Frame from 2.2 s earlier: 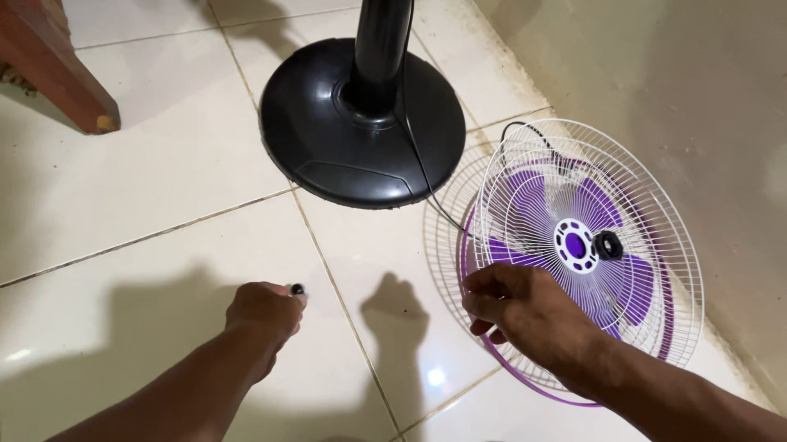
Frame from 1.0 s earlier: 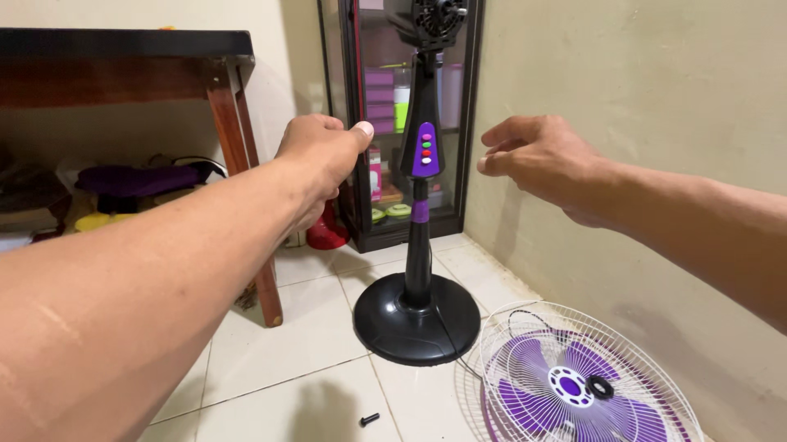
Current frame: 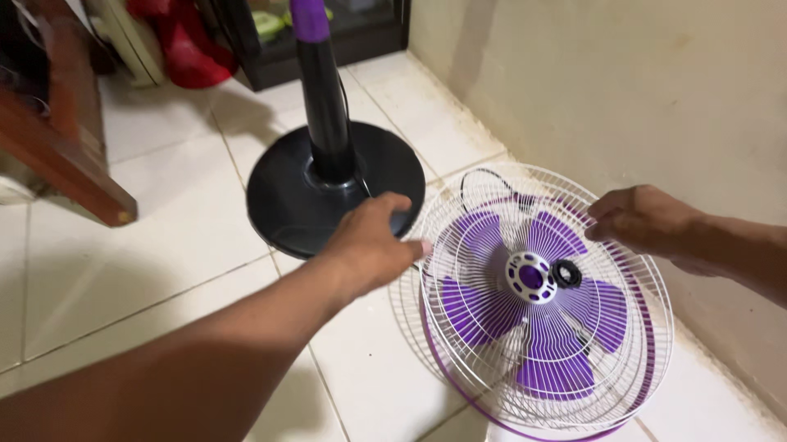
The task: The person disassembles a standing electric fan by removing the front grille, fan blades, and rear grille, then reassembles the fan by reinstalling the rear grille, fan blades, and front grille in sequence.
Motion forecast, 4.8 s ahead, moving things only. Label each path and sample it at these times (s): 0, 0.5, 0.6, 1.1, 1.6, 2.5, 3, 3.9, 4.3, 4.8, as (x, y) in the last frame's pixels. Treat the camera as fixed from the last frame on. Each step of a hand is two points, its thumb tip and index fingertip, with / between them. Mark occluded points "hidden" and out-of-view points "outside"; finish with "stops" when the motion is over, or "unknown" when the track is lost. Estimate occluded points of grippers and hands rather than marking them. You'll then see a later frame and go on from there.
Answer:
white wire rear fan grille: (532, 277) (532, 277) (532, 277) (532, 278) (499, 261) (506, 276) (512, 252) hidden hidden hidden
black ring lock nut: (566, 274) (566, 274) (566, 274) (567, 305) (548, 268) (598, 283) (564, 255) hidden hidden hidden
left hand: (427, 245)/(403, 201) (420, 303)/(444, 298) (421, 305)/(432, 309) (425, 312)/(455, 308) (433, 286)/(449, 279) (391, 371)/(399, 362) (448, 289)/(467, 273) unknown
right hand: (585, 233)/(590, 216) (573, 298)/(560, 277) (570, 305)/(558, 285) (544, 325)/(538, 312) (552, 259)/(552, 259) (589, 317)/(581, 284) (547, 283)/(543, 264) unknown

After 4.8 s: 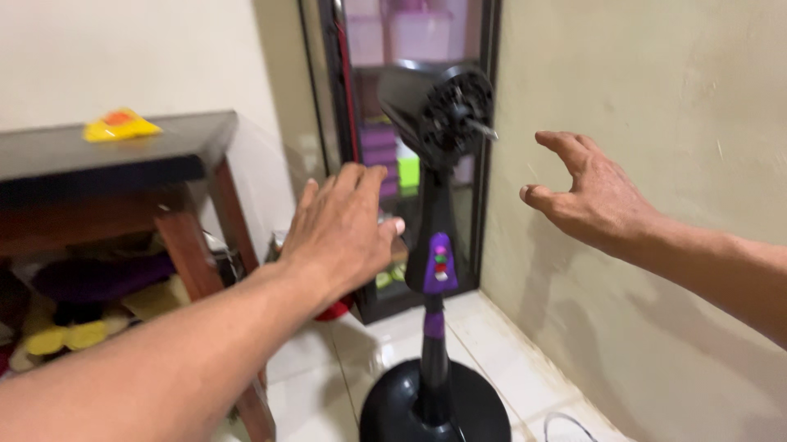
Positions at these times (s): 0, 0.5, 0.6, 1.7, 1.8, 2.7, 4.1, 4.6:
white wire rear fan grille: hidden outside outside outside outside outside (417, 24) (429, 10)
black ring lock nut: hidden outside outside outside outside outside (465, 54) (468, 55)
left hand: (395, 227)/(375, 170) outside/(501, 408) outside outside outside (280, 381)/(325, 408) outside outside
right hand: (530, 195)/(543, 137) (641, 412)/(635, 372) outside/(657, 414) outside outside (543, 356)/(532, 333) (447, 103)/(491, 102) (443, 114)/(480, 107)

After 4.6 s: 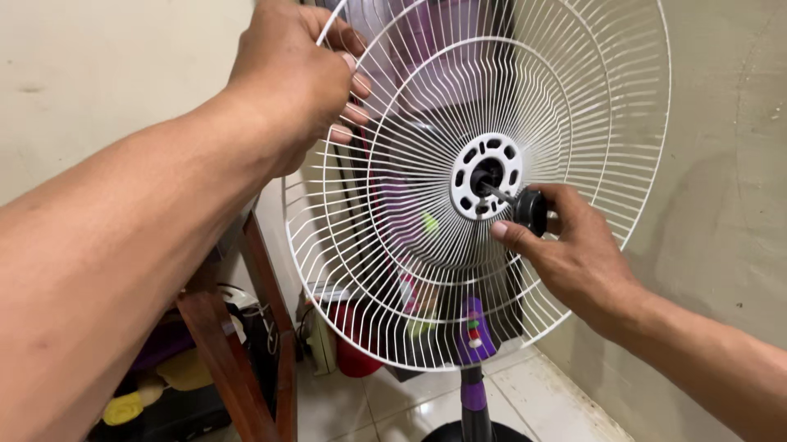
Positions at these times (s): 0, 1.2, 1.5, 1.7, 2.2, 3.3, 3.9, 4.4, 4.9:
white wire rear fan grille: (487, 177) (479, 172) (476, 170) (475, 172) (475, 177) (459, 171) (461, 173) (446, 176) (454, 174)
black ring lock nut: (529, 212) (547, 235) (546, 237) (541, 236) (543, 216) (469, 173) (470, 178) (456, 177) (455, 178)
left hand: (344, 58)/(360, 50) (331, 64)/(344, 24) (332, 68)/(348, 21) (328, 77)/(353, 8) (329, 56)/(352, 6) (323, 57)/(334, 42) (326, 45)/(351, 2) (336, 62)/(335, 72) (349, 265)/(301, 258)
right hand: (492, 226)/(524, 203) (520, 249)/(539, 212) (518, 247)/(538, 212) (513, 244)/(542, 207) (517, 229)/(549, 197) (458, 170)/(501, 160) (453, 169)/(477, 199) (459, 146)/(471, 172) (458, 162)/(462, 173)

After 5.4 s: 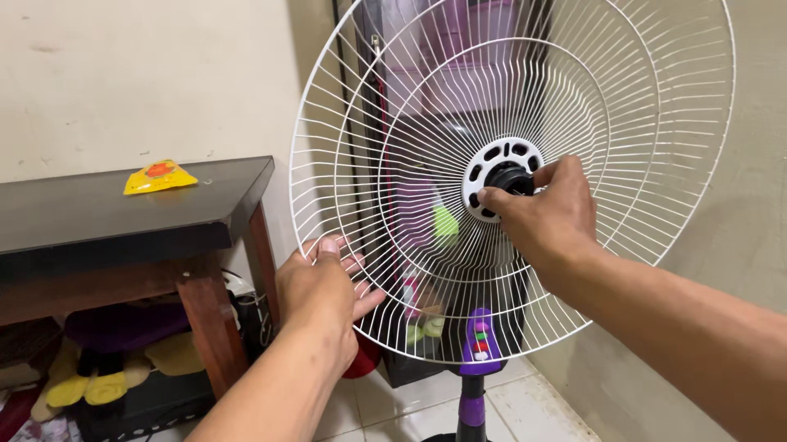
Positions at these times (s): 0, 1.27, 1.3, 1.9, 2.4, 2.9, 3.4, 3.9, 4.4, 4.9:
black ring lock nut: (510, 184) (550, 200) (554, 204) (507, 181) (500, 177) (501, 183) (507, 181) (496, 178) (506, 186) (491, 179)
left hand: (332, 243)/(345, 244) (350, 251)/(369, 270) (349, 252)/(369, 272) (351, 253)/(369, 268) (346, 251)/(363, 263) (345, 253)/(362, 267) (346, 251)/(364, 267) (344, 253)/(364, 266) (346, 248)/(361, 263) (340, 250)/(359, 263)
right hand: (486, 199)/(538, 185) (520, 209)/(573, 196) (523, 212)/(577, 198) (483, 195)/(533, 171) (486, 181)/(501, 204) (510, 171)/(519, 191) (477, 196)/(523, 169) (503, 161)/(495, 179) (504, 213)/(513, 170) (503, 155)/(502, 195)

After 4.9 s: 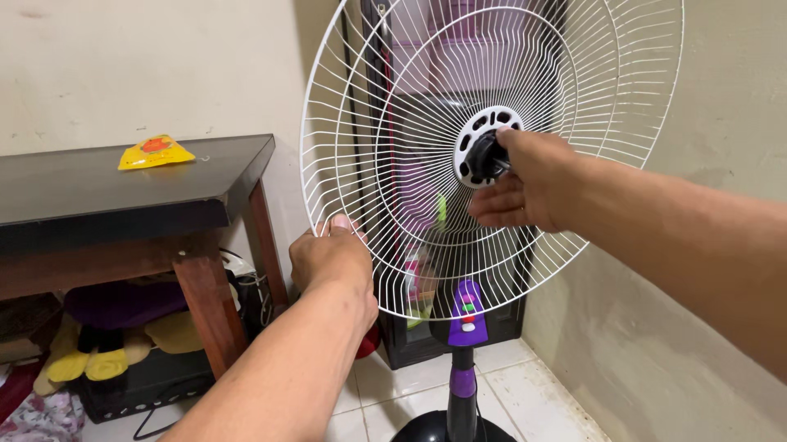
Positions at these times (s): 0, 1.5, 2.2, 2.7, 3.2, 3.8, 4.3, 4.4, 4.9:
left hand: (338, 223)/(356, 236) (339, 224)/(354, 239) (336, 224)/(356, 235) (341, 224)/(358, 239) (343, 223)/(357, 237) (342, 221)/(352, 233) (345, 228)/(362, 242) (345, 228)/(362, 241) (353, 244)/(350, 248)
right hand: (503, 130)/(501, 173) (487, 174)/(533, 142) (505, 132)/(498, 202) (531, 128)/(519, 198) (479, 177)/(522, 125) (488, 192)/(541, 134) (487, 168)/(504, 190) (483, 159)/(502, 190) (490, 150)/(499, 165)

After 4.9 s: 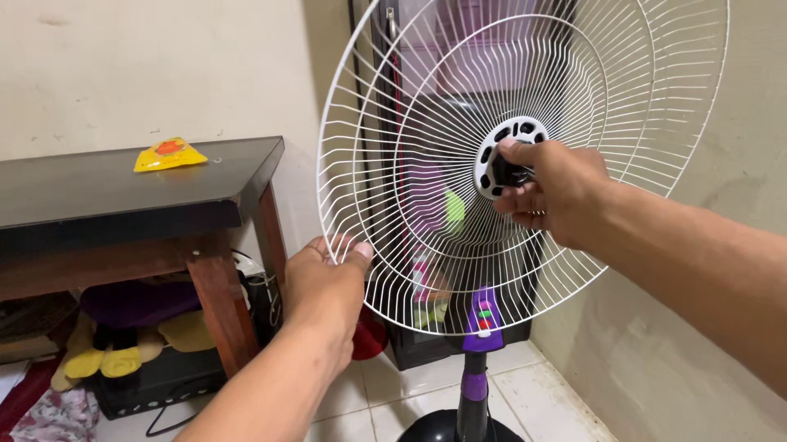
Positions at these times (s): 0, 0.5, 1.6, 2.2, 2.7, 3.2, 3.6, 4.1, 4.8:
white wire rear fan grille: (510, 158) (505, 159) (525, 164) stops
black ring lock nut: (512, 165) (506, 164) (546, 161) stops
left hand: (366, 247)/(363, 250) (363, 260)/(348, 250) (384, 355)/(337, 338) outside outside outside outside outside outside
right hand: (505, 151)/(513, 166) (513, 145)/(529, 162) (566, 204)/(557, 220) outside outside outside outside outside outside

